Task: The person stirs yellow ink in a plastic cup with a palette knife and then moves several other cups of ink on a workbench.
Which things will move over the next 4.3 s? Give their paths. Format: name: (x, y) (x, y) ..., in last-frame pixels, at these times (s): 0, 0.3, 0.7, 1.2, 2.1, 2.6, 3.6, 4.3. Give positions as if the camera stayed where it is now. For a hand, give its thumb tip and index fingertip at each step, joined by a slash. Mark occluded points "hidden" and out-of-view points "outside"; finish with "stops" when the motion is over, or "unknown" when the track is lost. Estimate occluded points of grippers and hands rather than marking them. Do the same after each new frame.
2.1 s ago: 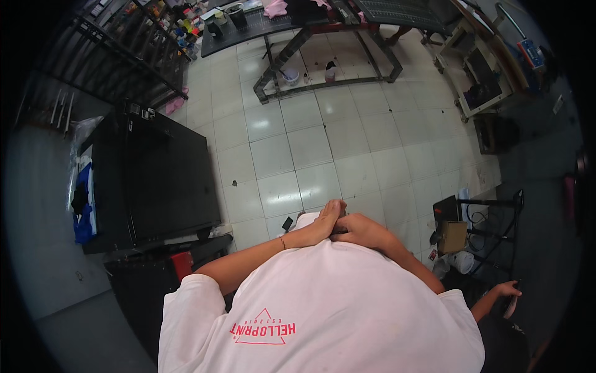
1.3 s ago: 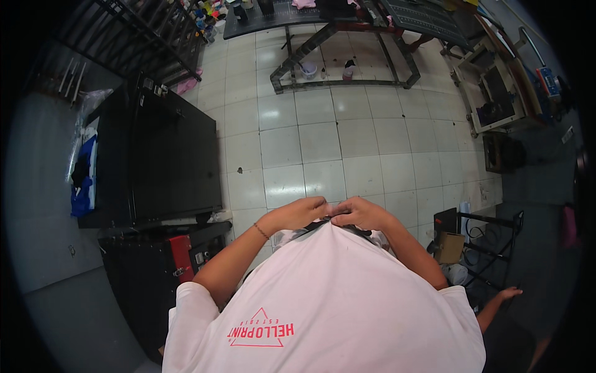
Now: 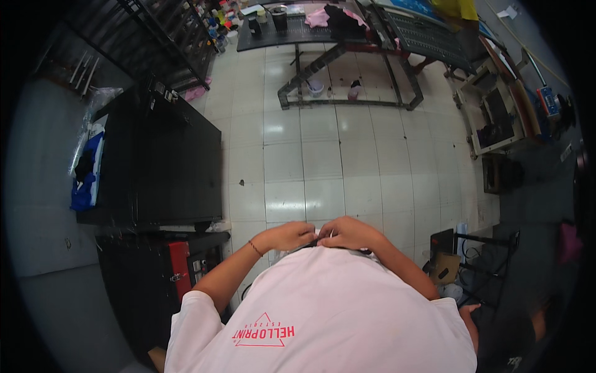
left hand: (315, 236)/(308, 241) (296, 243)/(287, 253) (266, 246)/(264, 258) (253, 205)/(258, 219) (222, 124)/(221, 137) (189, 85)/(188, 96) (218, 22)/(214, 28) (225, 4)/(222, 8)
right hand: (321, 244)/(323, 239) (307, 245)/(309, 241) (281, 244)/(284, 239) (257, 197)/(262, 196) (226, 107)/(235, 110) (189, 81)/(195, 84) (210, 14)/(213, 19) (223, 3)/(226, 9)

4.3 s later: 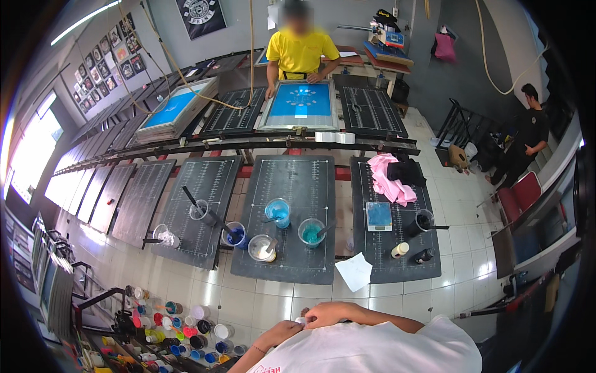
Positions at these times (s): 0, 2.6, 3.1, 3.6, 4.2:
white cloth scrap: (354, 271) (354, 271) (354, 271) (359, 269) (368, 263)
left hand: (302, 326)/(299, 334) (298, 334)/(297, 340) (324, 294)/(323, 301) (344, 276)/(341, 278) (340, 276)/(339, 276)

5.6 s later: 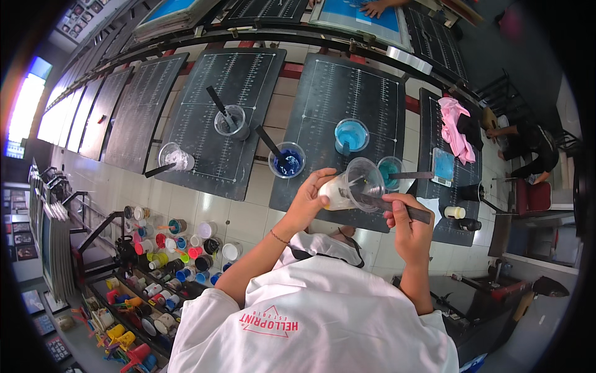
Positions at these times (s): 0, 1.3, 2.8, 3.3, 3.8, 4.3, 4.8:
plastic cup of yellow ink: (352, 187) (340, 169) (351, 183) (346, 185) stops
dark palette knife with yellow-stained tip: (393, 206) (388, 199) (389, 208) (376, 216) (383, 200) (381, 195) (377, 196)
left hand: (330, 196)/(335, 172) (308, 136)/(322, 144) (327, 150)/(339, 156) (322, 154)/(337, 161) (319, 150)/(336, 157) (318, 152)/(333, 158) (315, 151)/(330, 158)
right hand: (395, 200)/(386, 198) (386, 191)/(375, 187) (391, 195)/(384, 193) (380, 209)/(379, 207) (383, 197)/(381, 197) (382, 193)/(379, 193) (381, 196)/(376, 196)

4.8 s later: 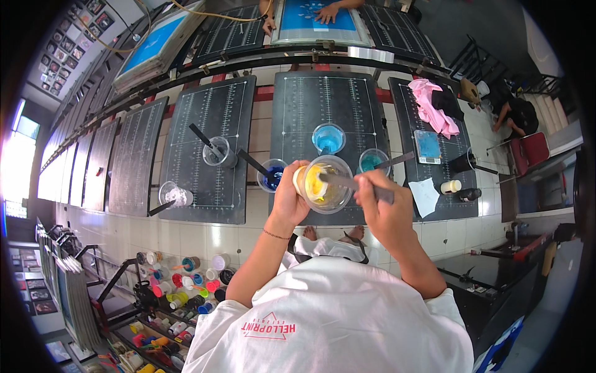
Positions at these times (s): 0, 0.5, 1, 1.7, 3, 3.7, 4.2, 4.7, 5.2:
plastic cup of yellow ink: (324, 184) (319, 182) (323, 186) (336, 177) (338, 182) stops
dark palette knife with yellow-stained tip: (357, 186) (358, 182) (359, 188) (369, 183) (366, 186) (366, 195) (364, 197) (362, 196) (366, 187)
right hand: (358, 184)/(355, 186) (357, 190)/(349, 187) (381, 193)/(382, 186) (382, 189)/(396, 186) (380, 185)/(394, 185) (381, 194)/(393, 190) (381, 187)/(394, 187) (381, 190)/(393, 189) (383, 182)/(397, 186)

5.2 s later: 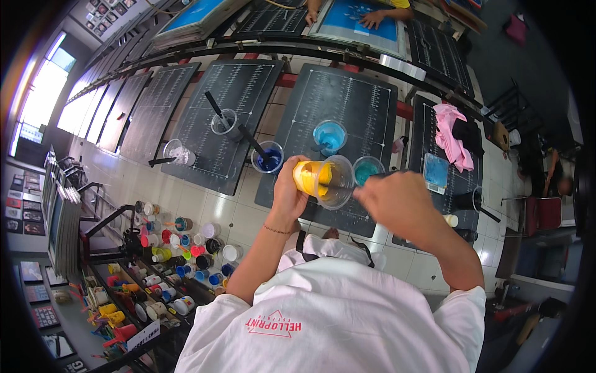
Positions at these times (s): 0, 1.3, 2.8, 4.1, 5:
dark palette knife with yellow-stained tip: (346, 189) (362, 190) (370, 192) (360, 198) (348, 213)
left hand: (294, 156)/(306, 158) (306, 170)/(328, 170) (308, 165)/(325, 169) (301, 163)/(316, 166) (308, 164)/(326, 167)
right hand: (363, 188)/(379, 198) (373, 196)/(373, 193) (376, 199)/(375, 190) (372, 200)/(367, 195) (361, 211)/(359, 202)

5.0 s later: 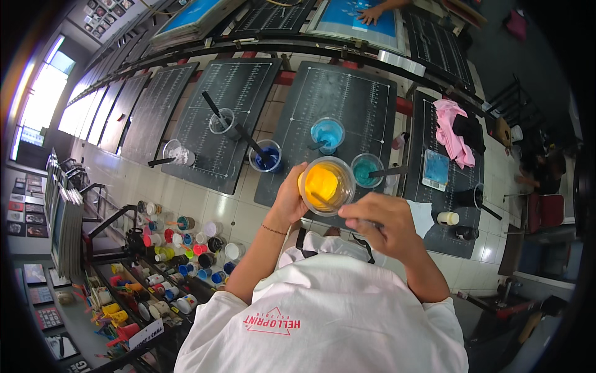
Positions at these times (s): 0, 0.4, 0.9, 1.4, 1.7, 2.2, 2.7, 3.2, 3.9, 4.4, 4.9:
plastic cup of yellow ink: (326, 186) (330, 190) (350, 201) (342, 195) (337, 194) (330, 192) (316, 189) (315, 188) (313, 185) (312, 186) (308, 191)
dark palette knife with yellow-stained tip: (343, 213) (369, 186) (384, 198) (375, 213) (374, 205) (370, 196) (346, 200) (342, 202) (340, 209) (336, 197) (299, 210)
left hand: (304, 163)/(322, 166) (308, 172)/(328, 175) (324, 179)/(342, 188) (314, 169)/(330, 175) (305, 170)/(323, 174) (298, 166)/(315, 170) (288, 158)/(305, 163) (288, 155)/(305, 161) (286, 152)/(303, 159) (294, 160)/(314, 162) (297, 165)/(319, 171)
right hand: (356, 210)/(353, 201) (375, 192)/(372, 185) (393, 193)/(385, 190) (381, 206)/(372, 206) (382, 204)/(375, 205) (377, 196)/(370, 198) (357, 193)/(350, 195) (357, 188)/(350, 192) (359, 193)/(348, 196) (340, 189)/(339, 191) (316, 229)/(300, 207)

